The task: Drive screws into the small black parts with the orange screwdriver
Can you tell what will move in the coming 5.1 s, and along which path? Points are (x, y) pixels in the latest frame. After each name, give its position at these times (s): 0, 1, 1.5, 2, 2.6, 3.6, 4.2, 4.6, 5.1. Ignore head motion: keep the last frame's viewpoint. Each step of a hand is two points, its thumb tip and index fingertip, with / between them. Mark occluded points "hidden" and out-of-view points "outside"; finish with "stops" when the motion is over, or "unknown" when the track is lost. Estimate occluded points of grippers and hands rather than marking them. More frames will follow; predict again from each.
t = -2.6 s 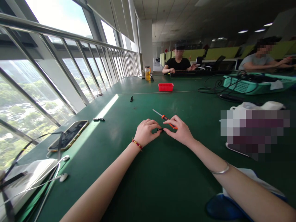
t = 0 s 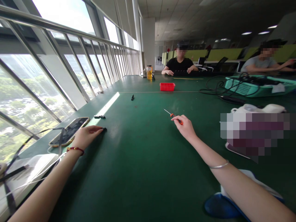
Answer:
orange and black screwdriver: (174, 117) (173, 117) (173, 117) (178, 116) (176, 110) (171, 113) stops
small black plastic part: (104, 129) (105, 129) (104, 130) (153, 130) (161, 128) stops
left hand: (104, 131)/(102, 130) (103, 129)/(103, 129) (102, 129)/(101, 128) (154, 132)/(155, 129) (161, 130)/(162, 129) stops
right hand: (175, 121)/(171, 122) (174, 121)/(171, 122) (174, 121)/(171, 122) (175, 120)/(175, 116) (176, 103)/(180, 105) (171, 101)/(175, 110) (173, 103)/(172, 105) (171, 104)/(172, 104) (172, 103)/(174, 108)

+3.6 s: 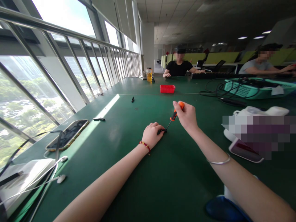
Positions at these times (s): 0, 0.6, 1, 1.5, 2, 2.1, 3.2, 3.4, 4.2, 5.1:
right hand: (174, 103)/(177, 113) (175, 106)/(175, 107) (174, 107)/(174, 106) (175, 105)/(177, 110) (174, 107)/(175, 110) (174, 108)/(174, 109) (171, 108)/(174, 111) (172, 110)/(172, 107) (173, 108)/(174, 108) (173, 106)/(174, 111)

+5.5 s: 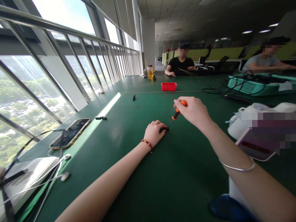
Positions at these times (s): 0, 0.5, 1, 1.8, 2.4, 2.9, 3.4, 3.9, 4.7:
orange and black screwdriver: (176, 115) (175, 114) (176, 116) (176, 115) (176, 114) (176, 116) (175, 115) (174, 114) (169, 116)
right hand: (176, 103)/(177, 107) (174, 106)/(177, 106) (173, 104)/(178, 109) (176, 103)/(179, 108) (175, 105)/(178, 107) (174, 104)/(177, 107) (173, 106)/(174, 102) (171, 108)/(174, 105) (167, 108)/(171, 112)

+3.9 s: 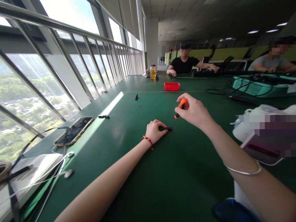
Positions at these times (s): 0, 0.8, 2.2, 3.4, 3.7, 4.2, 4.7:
orange and black screwdriver: (178, 114) (173, 116) (172, 113) stops
right hand: (175, 108)/(179, 105) (171, 107)/(175, 112) (170, 99)/(172, 105) (169, 101)/(172, 107) (171, 102)/(173, 106) (170, 104)/(173, 107) (170, 101)/(171, 107)

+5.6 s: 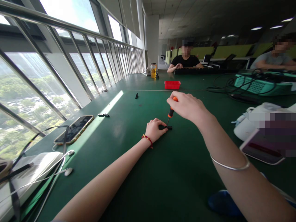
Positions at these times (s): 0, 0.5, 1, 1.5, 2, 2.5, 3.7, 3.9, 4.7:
orange and black screwdriver: (171, 113) (172, 113) (171, 112) (170, 111) (171, 112) (172, 112) (173, 113) (176, 111) (177, 111)
right hand: (169, 100)/(171, 105) (171, 99)/(173, 105) (170, 101)/(171, 102) (167, 105)/(171, 102) (168, 102)/(172, 106) (170, 103)/(172, 104) (172, 104)/(174, 109) (175, 102)/(177, 107) (176, 102)/(179, 107)

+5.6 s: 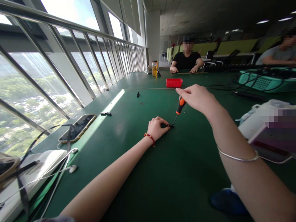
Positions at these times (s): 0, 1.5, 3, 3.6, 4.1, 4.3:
right hand: (178, 93)/(182, 102) (181, 96)/(183, 102) (178, 98)/(181, 101) (179, 98)/(182, 100) (176, 99)/(182, 103) (178, 97)/(182, 102)

